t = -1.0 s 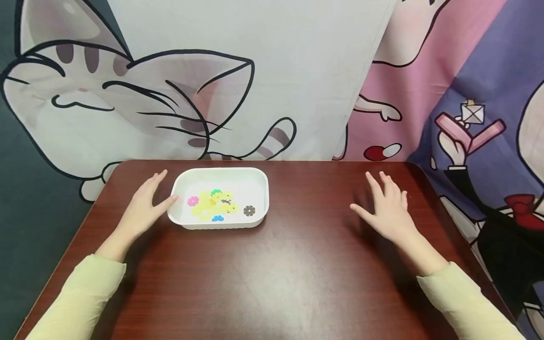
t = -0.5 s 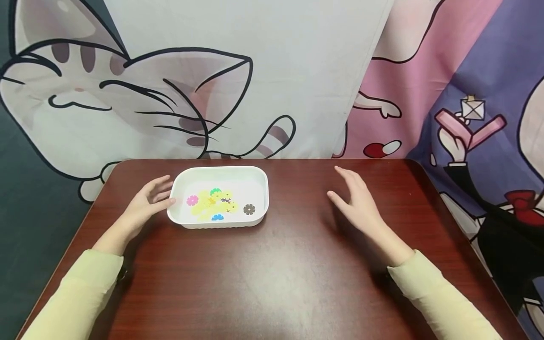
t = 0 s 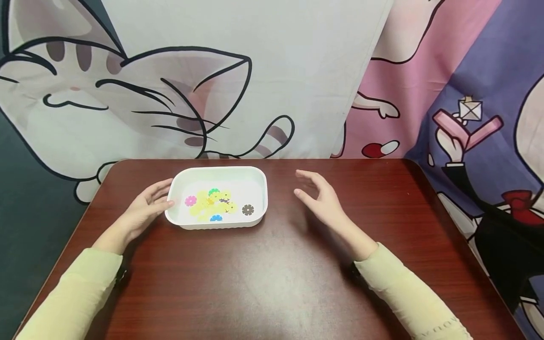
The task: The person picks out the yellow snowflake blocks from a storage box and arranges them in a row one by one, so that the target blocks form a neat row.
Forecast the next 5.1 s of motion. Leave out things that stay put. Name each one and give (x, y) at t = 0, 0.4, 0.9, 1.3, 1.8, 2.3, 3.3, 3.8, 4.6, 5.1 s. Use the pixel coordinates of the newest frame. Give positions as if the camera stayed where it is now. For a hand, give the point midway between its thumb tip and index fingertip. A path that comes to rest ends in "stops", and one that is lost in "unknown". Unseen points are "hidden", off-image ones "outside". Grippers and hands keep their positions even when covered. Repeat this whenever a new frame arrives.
yellow snowflake block: (230, 207) (230, 207) (230, 207) (230, 207) (230, 207) (229, 207) (225, 201) (244, 182) (279, 191) (284, 198)
right hand: (296, 182) (265, 184) (233, 193) (226, 204) (228, 207) (228, 208) (222, 196) (242, 177) (279, 187) (284, 194)

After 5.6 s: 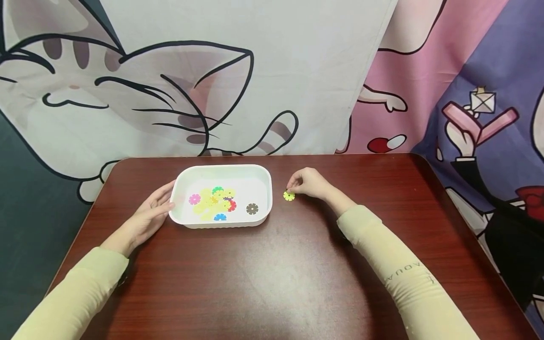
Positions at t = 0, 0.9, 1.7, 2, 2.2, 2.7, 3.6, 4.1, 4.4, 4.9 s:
right hand: (288, 192) (284, 175) (250, 173) (236, 181) (232, 184) (229, 188) (226, 194) (224, 197) (224, 193) (227, 185)

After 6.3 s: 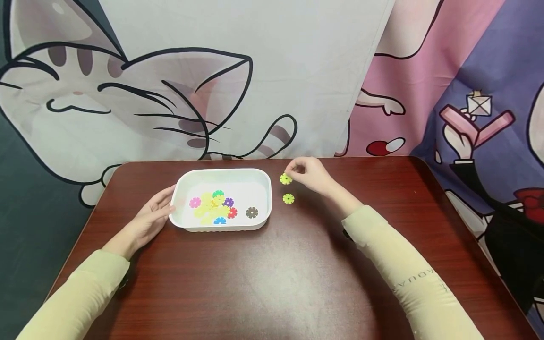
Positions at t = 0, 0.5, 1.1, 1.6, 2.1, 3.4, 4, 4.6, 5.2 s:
yellow snowflake block: (286, 178) (298, 195) stops
right hand: (286, 174) (297, 189) (301, 193) (300, 193) (300, 193) (256, 171) (231, 189) (223, 203) (223, 211)

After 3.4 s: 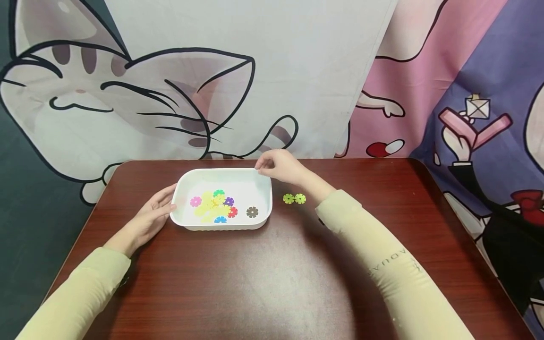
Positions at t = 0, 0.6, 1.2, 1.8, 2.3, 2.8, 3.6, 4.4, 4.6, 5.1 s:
yellow snowflake block: (225, 210) (225, 210) (225, 210) (225, 210) (225, 209) (226, 207) (248, 183) (287, 183) (296, 186) (310, 195)
right hand: (257, 171) (232, 189) (224, 203) (224, 210) (224, 210) (223, 205) (247, 180) (288, 179) (298, 184) (311, 192)

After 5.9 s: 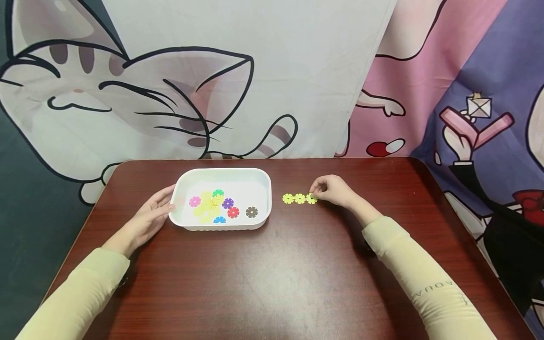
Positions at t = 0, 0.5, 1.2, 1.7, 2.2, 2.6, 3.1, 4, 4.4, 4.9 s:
right hand: (312, 195) (312, 195) (308, 188) (284, 177) (255, 176) (234, 186) (217, 198) (201, 219) stops

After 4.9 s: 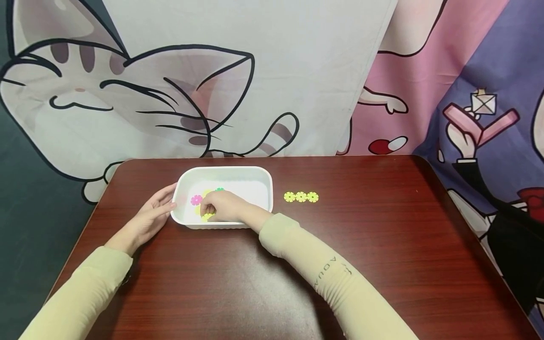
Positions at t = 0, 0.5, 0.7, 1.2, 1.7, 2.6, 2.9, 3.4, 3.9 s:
yellow snowflake block: (207, 215) (209, 213) (217, 208) (238, 191) (267, 180) (313, 182) (321, 189) (325, 194) (326, 196)
right hand: (205, 219) (206, 210) (212, 204) (236, 188) (267, 176) (313, 178) (321, 184) (326, 190) (327, 193)

